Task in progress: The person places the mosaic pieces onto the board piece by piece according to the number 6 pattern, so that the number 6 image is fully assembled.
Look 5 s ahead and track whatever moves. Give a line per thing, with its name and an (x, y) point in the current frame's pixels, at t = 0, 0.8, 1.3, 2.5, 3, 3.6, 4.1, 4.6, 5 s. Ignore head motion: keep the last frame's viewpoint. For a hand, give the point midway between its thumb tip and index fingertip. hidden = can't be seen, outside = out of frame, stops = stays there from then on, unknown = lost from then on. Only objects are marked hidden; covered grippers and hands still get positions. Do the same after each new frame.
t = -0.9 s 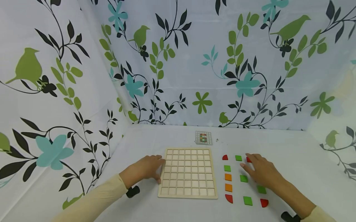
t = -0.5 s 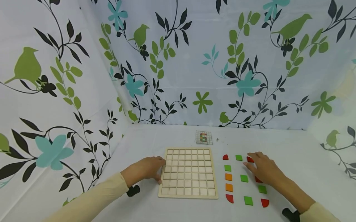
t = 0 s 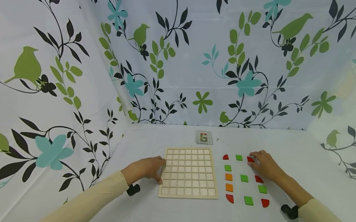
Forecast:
red quarter-circle tile: (250, 159) (250, 159) (250, 158) (242, 156) (224, 155) (205, 156) (196, 155) stops
right hand: (245, 160) (246, 160) (247, 159) (238, 158) (220, 157) (201, 157) (193, 156) (191, 158) (190, 159)

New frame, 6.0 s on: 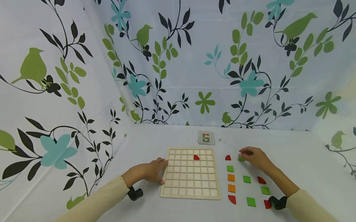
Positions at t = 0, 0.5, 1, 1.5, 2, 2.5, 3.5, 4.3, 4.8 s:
green square tile: (241, 158) (241, 158) (241, 158) (228, 154) (206, 157) (195, 157) (190, 157) stops
right hand: (236, 154) (238, 158) (237, 158) (224, 154) (202, 157) (191, 157) (186, 158) (193, 154) (217, 151)

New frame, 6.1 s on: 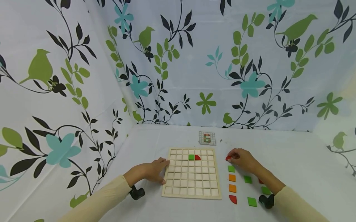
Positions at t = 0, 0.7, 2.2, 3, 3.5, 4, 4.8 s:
red quarter-circle tile: (228, 158) (207, 154) (185, 156) stops
right hand: (225, 158) (204, 154) (182, 157) (182, 158) (185, 157) (206, 149) (228, 164)

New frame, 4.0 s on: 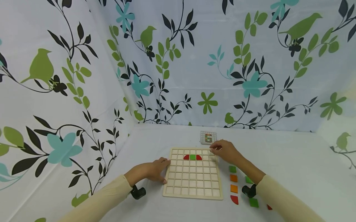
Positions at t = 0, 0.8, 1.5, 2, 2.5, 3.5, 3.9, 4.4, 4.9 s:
green square tile: (233, 169) (233, 169) (233, 169) (233, 169) (222, 161) (190, 162) (189, 163) (186, 163) (186, 163)
right hand: (207, 149) (229, 164) (229, 170) (228, 169) (219, 161) (186, 162) (185, 163) (183, 163) (182, 164)

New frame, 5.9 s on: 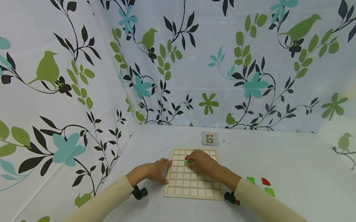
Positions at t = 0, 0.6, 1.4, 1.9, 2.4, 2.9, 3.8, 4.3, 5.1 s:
orange square tile: (235, 178) (235, 178) (235, 178) (235, 178) (233, 178) (227, 172) (199, 166) (190, 169) (187, 169)
right hand: (185, 163) (216, 153) (231, 176) (231, 179) (230, 178) (224, 173) (196, 166) (188, 170) (184, 169)

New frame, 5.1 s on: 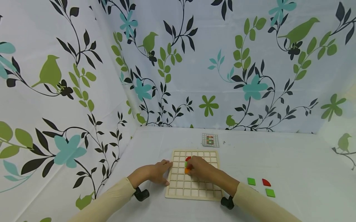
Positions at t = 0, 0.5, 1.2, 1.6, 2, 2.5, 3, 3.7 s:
right hand: (184, 171) (183, 173) (200, 162) (227, 162) (241, 173) (246, 179) stops

